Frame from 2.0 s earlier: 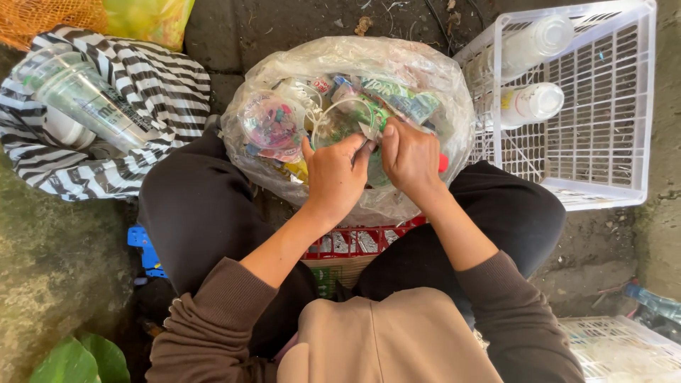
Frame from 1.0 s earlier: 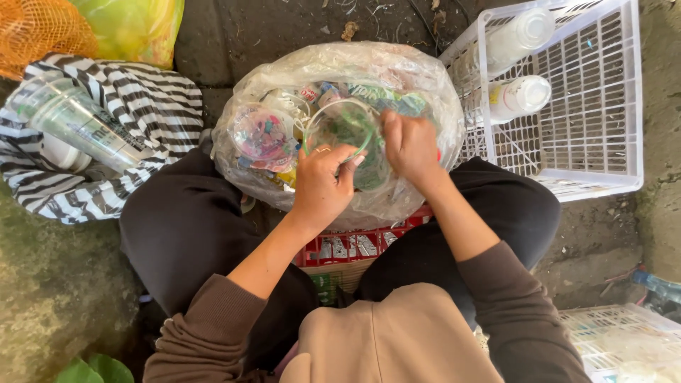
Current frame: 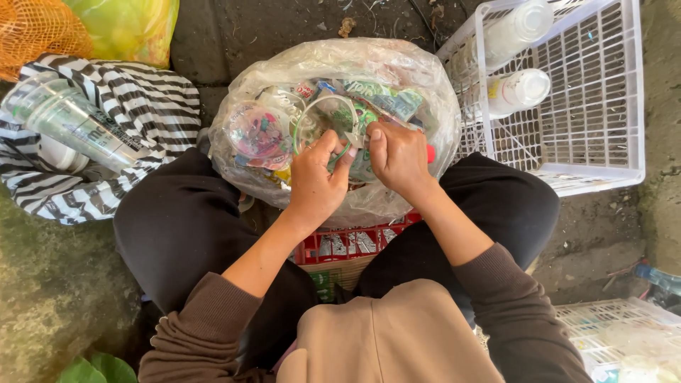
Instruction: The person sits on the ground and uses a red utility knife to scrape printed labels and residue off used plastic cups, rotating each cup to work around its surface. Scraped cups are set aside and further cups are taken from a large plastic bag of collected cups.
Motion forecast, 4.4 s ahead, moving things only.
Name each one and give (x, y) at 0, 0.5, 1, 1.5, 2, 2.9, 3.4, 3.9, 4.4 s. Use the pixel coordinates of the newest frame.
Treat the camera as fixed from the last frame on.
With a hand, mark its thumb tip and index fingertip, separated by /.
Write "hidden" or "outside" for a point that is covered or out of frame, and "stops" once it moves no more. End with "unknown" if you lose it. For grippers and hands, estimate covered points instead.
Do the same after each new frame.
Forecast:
red utility knife: (402, 149) (407, 144) (411, 149) (405, 151) (420, 144) (423, 144) (403, 153) (395, 129) (402, 132)
clear cup with green print: (329, 131) (330, 138) (338, 146) (325, 136) (322, 141) (343, 140) (346, 160) (348, 144) (358, 157)
left hand: (357, 149)/(338, 156) (357, 163)/(339, 169) (357, 171)/(342, 175) (350, 164)/(340, 168) (345, 172)/(341, 172) (349, 176)/(346, 170) (368, 185)/(355, 175) (353, 183)/(360, 175) (365, 198)/(338, 120)
right hand: (375, 128)/(374, 140) (380, 122)/(375, 133) (384, 127)/(379, 139) (377, 138)/(382, 148) (384, 131)/(395, 143) (398, 128)/(391, 142) (382, 141)/(375, 152) (390, 131)/(389, 139) (400, 126)/(398, 122)

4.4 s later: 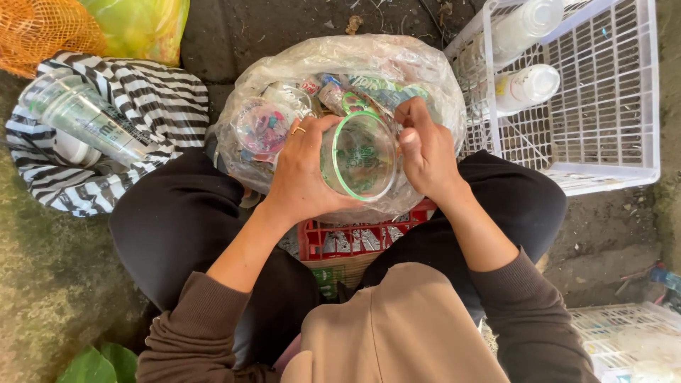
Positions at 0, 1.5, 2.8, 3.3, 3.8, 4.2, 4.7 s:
red utility knife: (404, 130) (423, 143) outside (653, 76) (598, 53) (560, 37) (280, 115)
clear cup with green print: (360, 155) (373, 169) (622, 57) (557, 39) (523, 30) (512, 33) (512, 33)
clear cup with green print and white rim: (64, 104) (64, 104) (64, 104) (64, 104) (64, 104) (35, 111) (196, 87)
clear cup with black lettering: (101, 129) (101, 129) (101, 129) (101, 129) (101, 129) (90, 135) (144, 106)
left hand: (367, 196)/(339, 118) (374, 206)/(355, 140) (318, 130)/(285, 86) (300, 128)/(271, 89) unknown
right hand: (402, 124)/(400, 119) (392, 117)/(396, 122) (650, 87)/outside unknown

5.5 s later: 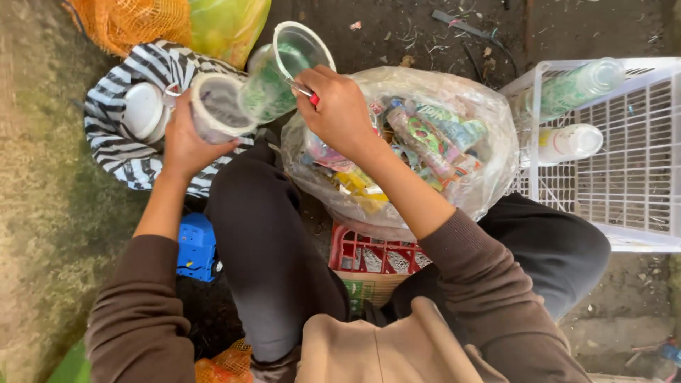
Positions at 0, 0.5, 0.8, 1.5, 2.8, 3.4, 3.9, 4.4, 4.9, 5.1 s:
red utility knife: (308, 94) (501, 95) (504, 147) (477, 174) (482, 159) (491, 149) (488, 142) (509, 143) (465, 176) (467, 166)
clear cup with green print and white rim: (283, 74) (426, 63) (413, 132) (402, 158) (376, 186) (374, 207) (378, 230) (392, 205) (394, 188) (404, 200)
clear cup with black lettering: (221, 107) (142, 99) (158, 106) stops
left hand: (236, 143)/(197, 90) (180, 119)/(107, 108) (234, 70)/(196, 35) (386, 193)/(411, 112) (371, 212)/(405, 175) (364, 225)/(407, 204) (373, 219)/(411, 239) (388, 227)/(413, 211) (413, 210)/(428, 161) (415, 228)/(432, 178)
right hand: (300, 92)/(301, 85) (464, 88)/(468, 88) (478, 140)/(476, 129) (441, 166)/(445, 175) (428, 169)/(440, 177) (427, 170)/(440, 174) (435, 170)/(452, 172) (456, 159)/(464, 163) (439, 182)/(443, 189) (439, 170)/(439, 176)

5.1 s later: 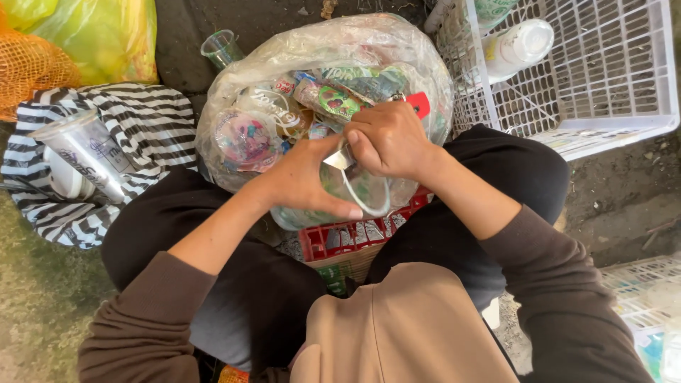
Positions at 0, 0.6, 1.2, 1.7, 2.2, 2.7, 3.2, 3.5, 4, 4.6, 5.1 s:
red utility knife: (383, 128) (385, 121) (395, 120) (364, 108) (378, 107) (362, 102) (371, 123) (382, 122) (356, 117) (384, 140) (391, 125)
clear cup with green print and white rim: (332, 183) (336, 175) (336, 138) (326, 130) (335, 152) (325, 149) (321, 131) (314, 135) (319, 157) (323, 138) (329, 146)
left hand: (347, 212)/(357, 148) (350, 203)/(346, 134) (352, 176)/(322, 102) (352, 165)/(302, 92) (341, 198)/(323, 112) (330, 185)/(311, 113) (328, 172)/(288, 94) (323, 186)/(288, 104) (331, 192)/(295, 107) (334, 177)/(310, 109) (335, 179)/(313, 116)
right hand: (353, 142)/(360, 147) (349, 125)/(359, 137) (345, 104)/(357, 127) (348, 100)/(360, 110) (334, 116)/(331, 91) (333, 109)/(320, 86) (332, 121)/(333, 122) (356, 86)/(344, 99) (332, 130)/(329, 124) (342, 122)/(346, 135) (349, 102)/(354, 120)

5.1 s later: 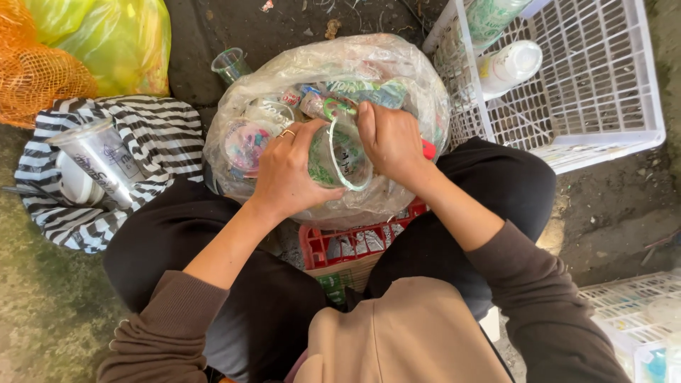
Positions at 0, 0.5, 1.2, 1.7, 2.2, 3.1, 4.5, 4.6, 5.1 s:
red utility knife: (399, 136) (396, 151) (399, 149) (390, 145) (416, 141) (396, 114) (392, 145) (396, 152) (405, 150)
clear cup with green print and white rim: (338, 154) (338, 148) (334, 153) (335, 154) (340, 162) (311, 122) (308, 172) stops
left hand: (343, 187)/(324, 125) (336, 178)/(319, 120) (338, 182)/(322, 126) (337, 183)/(321, 126) (344, 191)/(328, 131) (347, 171)/(307, 105) (330, 213)/(301, 132) (330, 218)/(303, 134) (328, 198)/(292, 131)
right hand: (360, 113)/(363, 130) (360, 122)/(366, 140) (358, 125)/(364, 143) (356, 131)/(359, 141) (362, 110)/(369, 125) (385, 112)/(366, 138) (373, 156)/(376, 170) (373, 164)/(379, 174) (362, 157)/(374, 164)

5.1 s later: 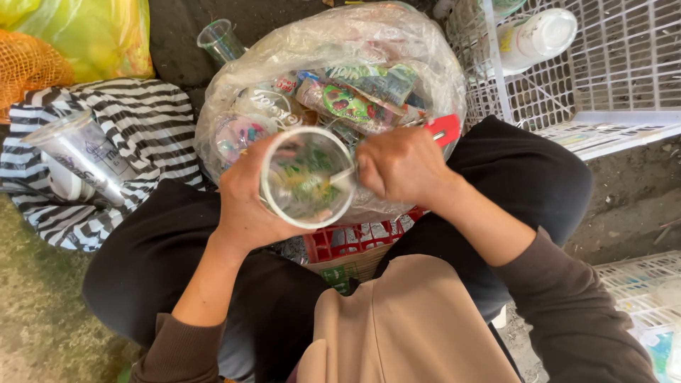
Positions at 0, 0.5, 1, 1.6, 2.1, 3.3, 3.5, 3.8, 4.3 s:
red utility knife: (410, 146) (409, 138) (403, 132) (384, 168) (390, 164) (376, 172) (390, 165) (386, 163) (396, 151)
clear cup with green print and white rim: (306, 179) (305, 179) (317, 196) (298, 154) (297, 162) (314, 150) (307, 156) (314, 161) (317, 163)
left hand: (327, 203)/(284, 134) (319, 224)/(298, 138) (319, 246)/(326, 166) (327, 203)/(291, 116) (315, 194)/(290, 120) (332, 216)/(296, 106) (334, 204)/(295, 113) (345, 206)/(294, 121) (344, 210)/(308, 130)
right hand: (363, 155)/(375, 161) (366, 152)/(374, 155) (362, 159)/(375, 161) (389, 131)/(381, 169) (373, 132)/(359, 144) (361, 203)/(367, 161) (356, 206)/(363, 156) (384, 170)/(373, 156) (376, 137)/(372, 143)

